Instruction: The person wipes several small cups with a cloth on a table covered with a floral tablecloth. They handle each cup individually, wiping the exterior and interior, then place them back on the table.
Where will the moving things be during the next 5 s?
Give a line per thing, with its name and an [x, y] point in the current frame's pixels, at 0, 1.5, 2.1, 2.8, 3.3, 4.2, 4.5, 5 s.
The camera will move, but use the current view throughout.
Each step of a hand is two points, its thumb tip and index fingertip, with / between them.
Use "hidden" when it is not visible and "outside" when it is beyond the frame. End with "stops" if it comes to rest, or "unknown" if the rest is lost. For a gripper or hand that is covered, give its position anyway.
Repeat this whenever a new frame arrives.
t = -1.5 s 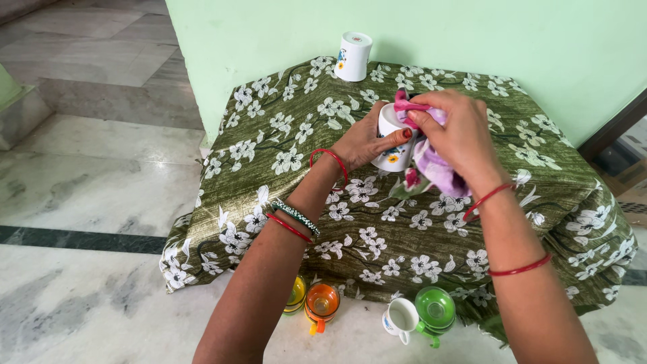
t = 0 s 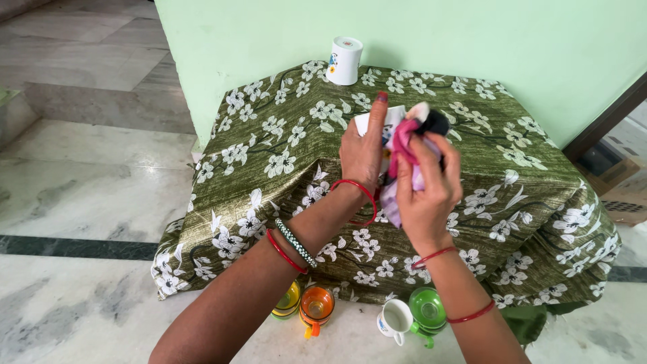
white floral mug: [385, 131] [414, 127] [414, 133] [412, 133] [416, 138] [402, 135] [399, 133] [410, 137]
pink and purple cloth: [404, 162] [442, 160] [447, 157] [438, 151] [449, 157] [435, 158] [430, 166] [449, 168]
left hand: [381, 100]/[382, 128] [414, 132]/[393, 103] [412, 144]/[403, 107] [413, 143]/[400, 111] [408, 145]/[412, 121] [410, 145]/[390, 109] [406, 143]/[390, 107] [404, 141]/[402, 116]
right hand: [403, 152]/[410, 137] [439, 133]/[450, 110] [450, 130]/[460, 104] [442, 132]/[451, 109] [453, 130]/[453, 110] [438, 142]/[446, 118] [436, 145]/[443, 126] [459, 131]/[454, 111]

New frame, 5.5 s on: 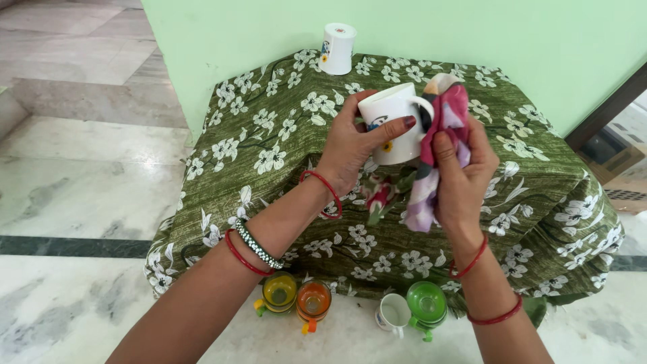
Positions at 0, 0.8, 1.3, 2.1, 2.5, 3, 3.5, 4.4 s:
white floral mug: [392, 124] [392, 131] [397, 131] [399, 139] [414, 127] [402, 132] [402, 141] [402, 99]
pink and purple cloth: [435, 150] [428, 149] [431, 149] [434, 156] [442, 150] [430, 147] [443, 161] [433, 132]
left hand: [405, 126]/[385, 98] [388, 134]/[387, 100] [391, 136]/[391, 98] [389, 142]/[384, 100] [396, 122]/[397, 98] [403, 144]/[394, 103] [389, 149]/[397, 105] [379, 107]/[377, 66]
right hand: [439, 133]/[443, 115] [425, 132]/[435, 109] [435, 127]/[437, 104] [436, 129]/[431, 119] [452, 122]/[455, 102] [431, 134]/[448, 108] [442, 127]/[437, 110] [428, 117]/[442, 88]

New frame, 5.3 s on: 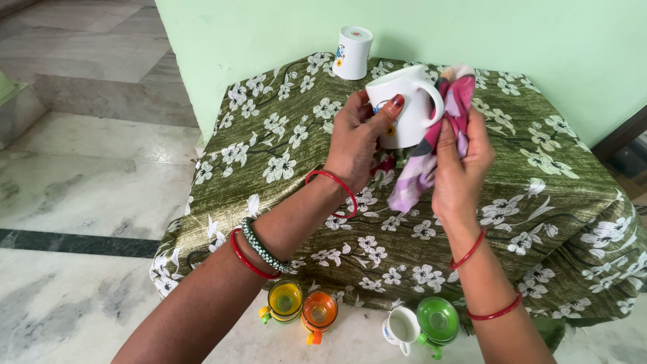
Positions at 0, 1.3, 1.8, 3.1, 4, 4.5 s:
white floral mug: [400, 107] [410, 62] [402, 55] [393, 53] [388, 60] [388, 60]
pink and purple cloth: [437, 139] [442, 100] [429, 91] [415, 97] [412, 124] [435, 169]
left hand: [397, 101]/[386, 91] [411, 78]/[386, 43] [404, 66]/[386, 42] [383, 53]/[377, 45] [383, 69]/[381, 63] [409, 112]/[408, 106]
right hand: [442, 121]/[447, 99] [435, 73]/[440, 54] [418, 64]/[420, 55] [405, 73]/[408, 64] [398, 107]/[391, 102] [410, 144]/[419, 140]

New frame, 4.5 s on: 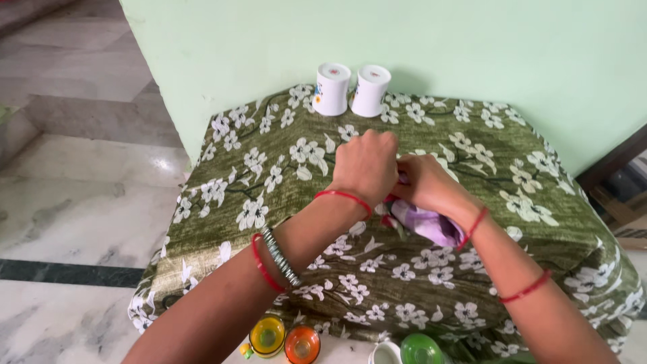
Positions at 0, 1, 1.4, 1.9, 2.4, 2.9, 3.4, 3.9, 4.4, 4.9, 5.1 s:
white floral mug: [385, 355] hidden hidden outside [332, 343] [351, 298] [339, 208] [355, 188] [357, 188] [347, 186] [344, 186]
pink and purple cloth: [417, 214] [387, 363] outside outside outside [396, 342] [368, 253] [370, 236] [370, 232] [375, 218] [372, 207]
left hand: [385, 160]/[384, 153] [377, 354]/[371, 353] outside outside [328, 333]/[320, 330] [345, 295]/[336, 279] [351, 188]/[330, 161] [332, 141]/[342, 152] [339, 141]/[349, 170] stops
right hand: [391, 188]/[400, 184] [389, 349]/[389, 328] [398, 356]/[404, 337] [404, 357]/[414, 339] [390, 358]/[399, 337] [422, 313]/[385, 291] [370, 215]/[368, 200] [369, 222]/[353, 210] [371, 216]/[358, 206] [371, 188]/[367, 175] [371, 176]/[367, 160]

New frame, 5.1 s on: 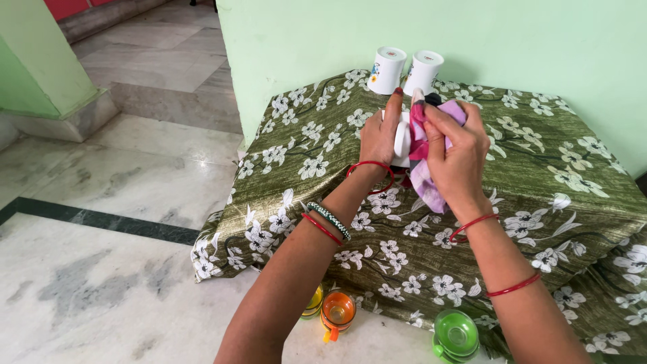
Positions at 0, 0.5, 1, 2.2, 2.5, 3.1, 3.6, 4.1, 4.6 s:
white floral mug: [399, 139] [399, 137] [404, 136] [403, 142] [411, 141] [416, 134] [417, 139] [408, 138] [415, 138]
pink and purple cloth: [427, 152] [418, 160] [417, 167] [420, 166] [435, 167] [433, 167] [445, 166] [428, 163] [445, 167]
left hand: [397, 94]/[402, 128] [397, 93]/[401, 126] [391, 98]/[400, 125] [389, 98]/[414, 120] [404, 108]/[424, 121] [424, 131]/[409, 107] [409, 125]/[411, 114] [411, 125]/[406, 116] [406, 124]/[408, 119]
right hand: [429, 123]/[427, 108] [412, 145]/[416, 130] [419, 148]/[423, 128] [422, 145]/[427, 123] [440, 142]/[440, 126] [439, 142]/[447, 121] [455, 137]/[456, 120] [422, 145]/[433, 120] [448, 139]/[448, 122]

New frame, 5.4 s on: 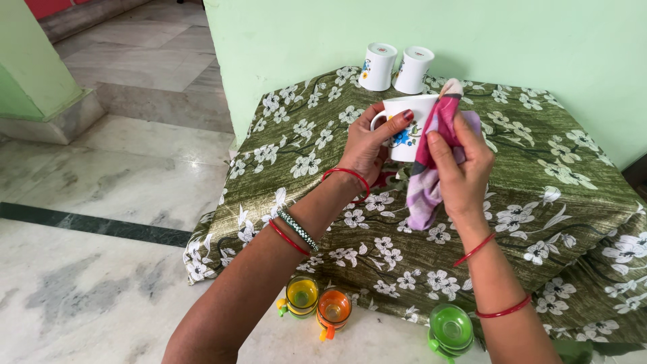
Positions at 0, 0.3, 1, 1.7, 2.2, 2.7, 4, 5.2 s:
pink and purple cloth: [431, 157] [433, 158] [432, 160] [429, 159] [439, 157] [433, 158] [430, 163] [420, 166]
left hand: [406, 120]/[399, 106] [405, 119]/[399, 106] [415, 129]/[398, 112] [424, 129]/[417, 112] [407, 125]/[408, 113] [408, 125]/[410, 117] [405, 129]/[408, 123] [409, 134]/[407, 121]
right hand: [433, 136]/[445, 108] [437, 135]/[445, 109] [429, 142]/[441, 117] [428, 143]/[443, 112] [440, 136]/[446, 111] [427, 140]/[438, 112] [428, 143]/[440, 112] [428, 136]/[434, 122]

